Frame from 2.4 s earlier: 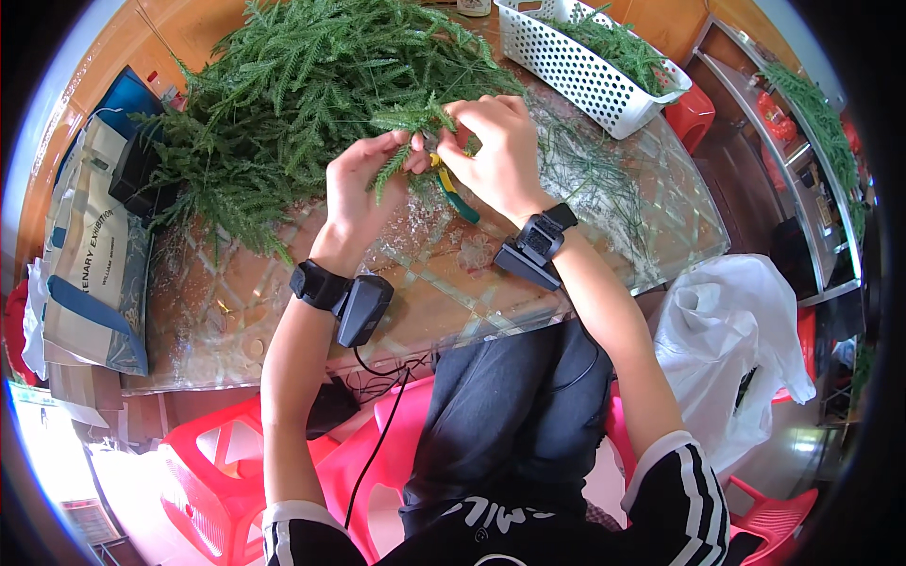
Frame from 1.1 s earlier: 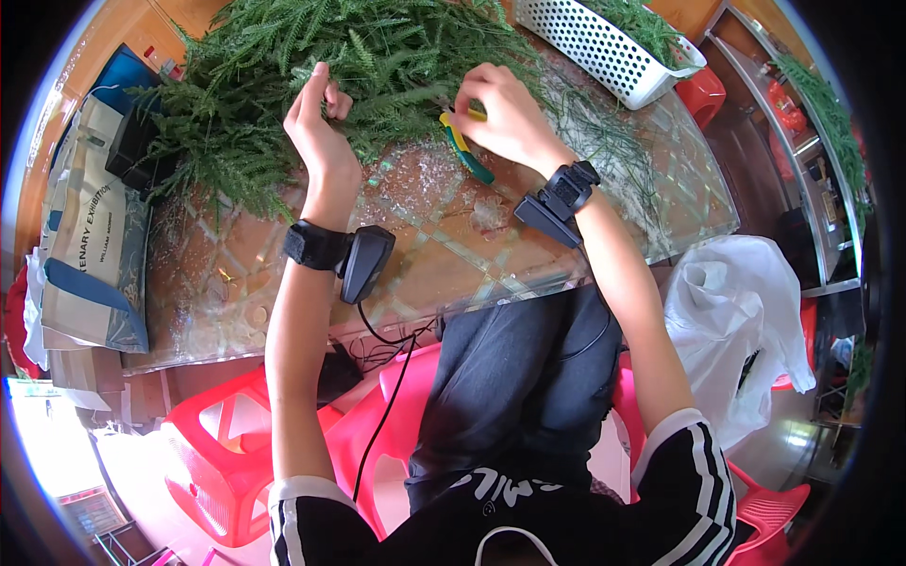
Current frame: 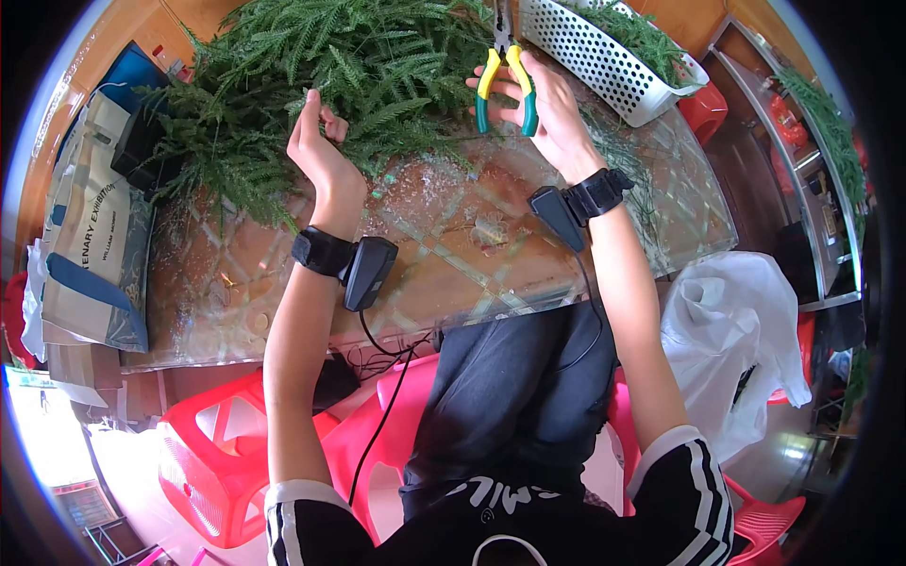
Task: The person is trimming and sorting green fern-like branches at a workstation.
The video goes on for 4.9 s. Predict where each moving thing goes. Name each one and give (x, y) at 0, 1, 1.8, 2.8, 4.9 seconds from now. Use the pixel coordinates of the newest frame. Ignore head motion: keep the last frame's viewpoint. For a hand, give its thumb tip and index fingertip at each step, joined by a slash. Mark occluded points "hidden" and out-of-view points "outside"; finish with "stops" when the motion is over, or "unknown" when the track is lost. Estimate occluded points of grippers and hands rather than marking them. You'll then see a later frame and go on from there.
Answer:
yellow and green pliers: (504, 59) (514, 59) (518, 60) (491, 75) (486, 75)
green fern sprig: (379, 116) (397, 130) (343, 110) (348, 107) (350, 106)
left hand: (307, 92)/(323, 116) (413, 138)/(394, 142) (341, 120)/(333, 118) (346, 120)/(339, 129) (344, 120)/(340, 129)
right hand: (517, 60)/(490, 63) (514, 75)/(503, 48) (508, 104)/(500, 54) (495, 123)/(466, 74) (493, 123)/(463, 78)

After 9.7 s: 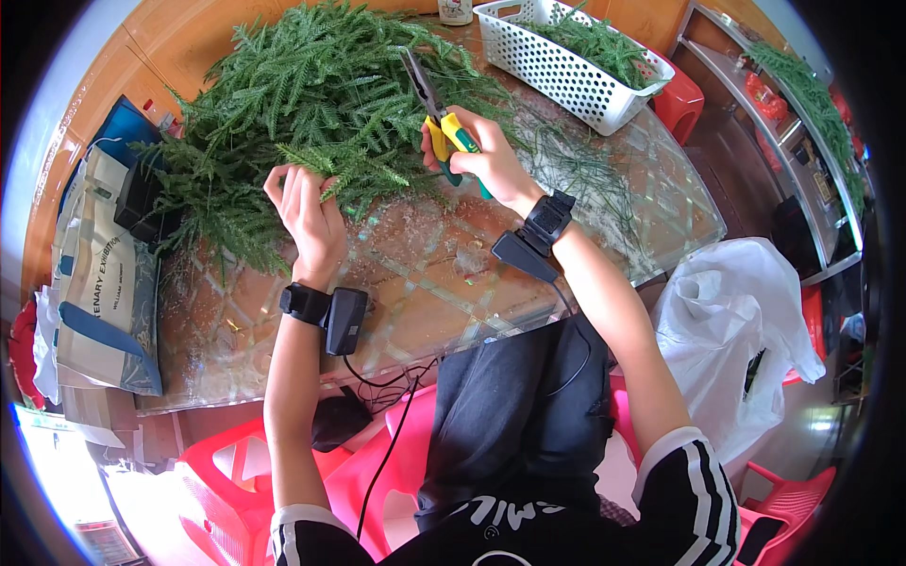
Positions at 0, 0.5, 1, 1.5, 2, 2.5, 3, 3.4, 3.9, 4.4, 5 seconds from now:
yellow and green pliers: (440, 122) (442, 121) (442, 123) (442, 126) (442, 127) (446, 119) (440, 121) (456, 112) (441, 120) (438, 123) (434, 128)
green fern sprig: (340, 163) (343, 165) (345, 165) (340, 161) (340, 160) (336, 160) (334, 161) (334, 161) (317, 161) (328, 161) (325, 161)
left hand: (325, 188)/(325, 184) (330, 181)/(326, 188) (328, 184)/(328, 184) (325, 181)/(326, 181) (328, 181)/(327, 180) (326, 181)/(325, 180) (323, 184)/(322, 180) (323, 183)/(323, 180) (305, 175)/(312, 175) (315, 182)/(316, 177) (316, 182)/(314, 179)
right hand: (453, 165)/(425, 133) (454, 164)/(427, 132) (453, 162)/(431, 138) (450, 158)/(438, 145) (448, 159)/(439, 146) (453, 156)/(432, 133) (450, 160)/(426, 135) (460, 146)/(435, 120) (451, 159)/(427, 131) (449, 163)/(423, 133) (447, 169)/(419, 139)

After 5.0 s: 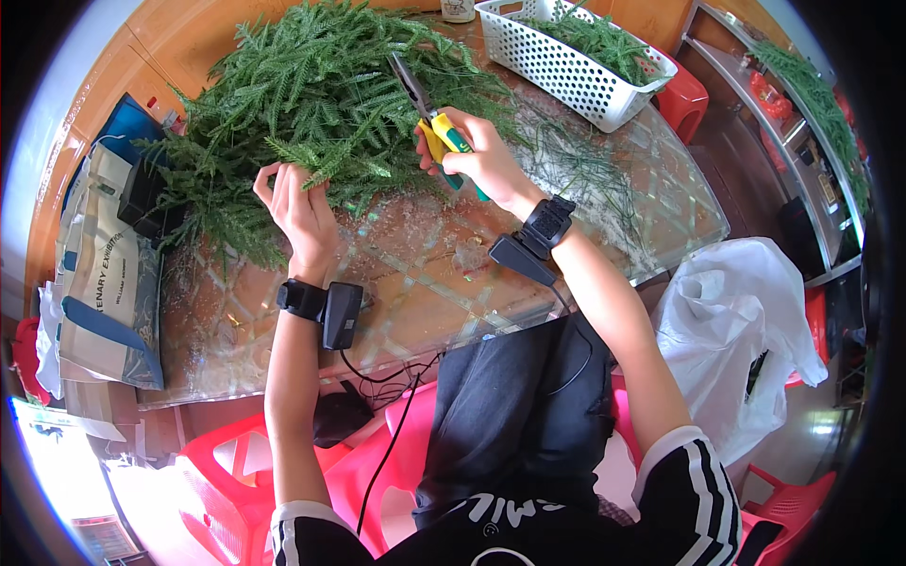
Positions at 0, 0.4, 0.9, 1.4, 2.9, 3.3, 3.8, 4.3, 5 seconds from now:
yellow and green pliers: (433, 125) (436, 124) (437, 126) (438, 120) (418, 147) (449, 119) stops
green fern sprig: (326, 157) (328, 157) (332, 159) (334, 157) (350, 165) (355, 164) (349, 162) (356, 162) (342, 162)
left hand: (316, 179)/(314, 175) (317, 179)/(315, 176) (312, 173)/(319, 174) (321, 179)/(320, 180) (330, 184)/(328, 184) (337, 184)/(337, 188) (329, 184)/(331, 186) (335, 180)/(341, 179) (350, 172)/(336, 185)
right hand: (447, 165)/(419, 136) (443, 161)/(425, 139) (445, 161)/(429, 144) (448, 160)/(425, 133) (435, 184)/(405, 160) (457, 158)/(432, 127) (457, 155)/(430, 124) (456, 156)/(431, 124) (452, 158)/(420, 127)

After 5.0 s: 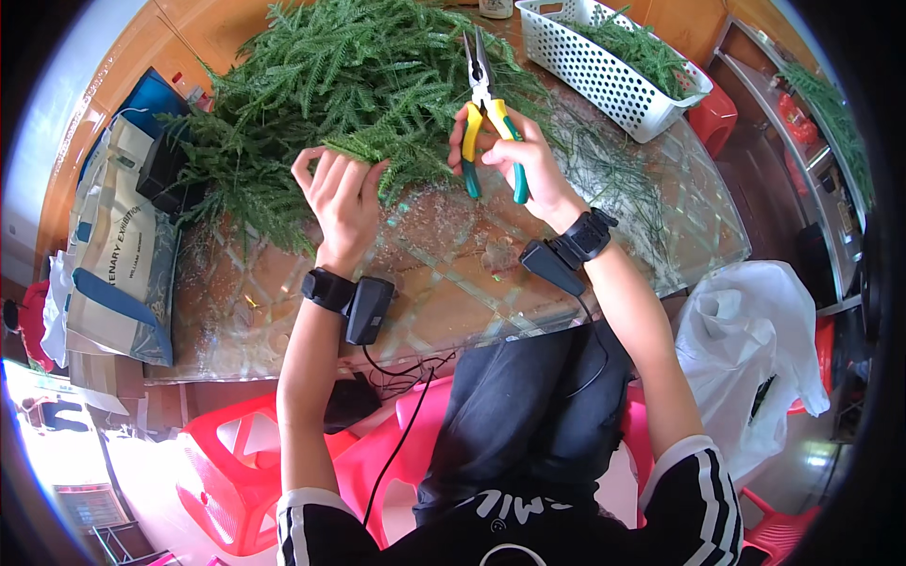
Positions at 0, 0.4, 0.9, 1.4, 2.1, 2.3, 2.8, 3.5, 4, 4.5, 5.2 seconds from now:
yellow and green pliers: (486, 109) (479, 110) (459, 130) (505, 101) (485, 110) (485, 132) (486, 141) hidden hidden hidden hidden
green fern sprig: (377, 147) (378, 142) (385, 136) (384, 132) (379, 126) (361, 125) (415, 126) (499, 145) (545, 159) (589, 180) (558, 197)
left hand: (384, 158)/(369, 171) (383, 158)/(374, 161) (380, 151)/(380, 152) (382, 145)/(384, 155) (378, 142)/(373, 159) (365, 139)/(361, 149) (430, 160)/(405, 140) (482, 228)/(452, 178) (461, 202)/(436, 184) (441, 177)/(428, 170) (537, 252)/(517, 227)
right hand: (490, 153)/(460, 118) (480, 158)/(454, 117) (467, 159)/(451, 116) (497, 134)/(473, 100) (478, 139)/(474, 110) (485, 155)/(497, 124) (483, 141)/(494, 110) (358, 271)/(349, 212) (356, 263)/(356, 239) (383, 286)/(385, 269) (408, 338)/(410, 326)

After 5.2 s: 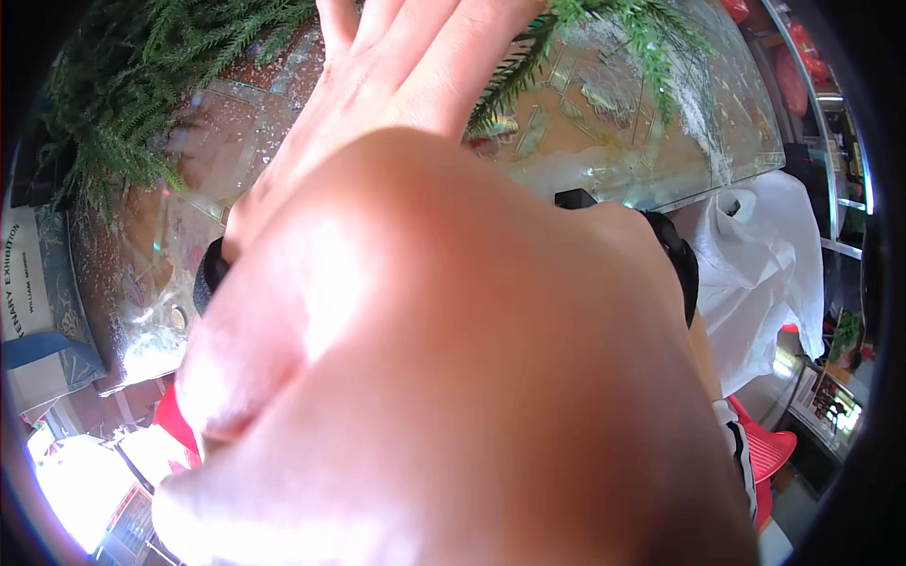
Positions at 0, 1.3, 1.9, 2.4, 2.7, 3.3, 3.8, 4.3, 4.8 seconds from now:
green fern sprig: (602, 21) outside outside outside outside outside outside outside outside
left hand: (557, 112)/(516, 65) outside outside outside outside outside outside outside outside
right hand: (313, 374)/(306, 352) outside outside outside outside outside outside outside outside

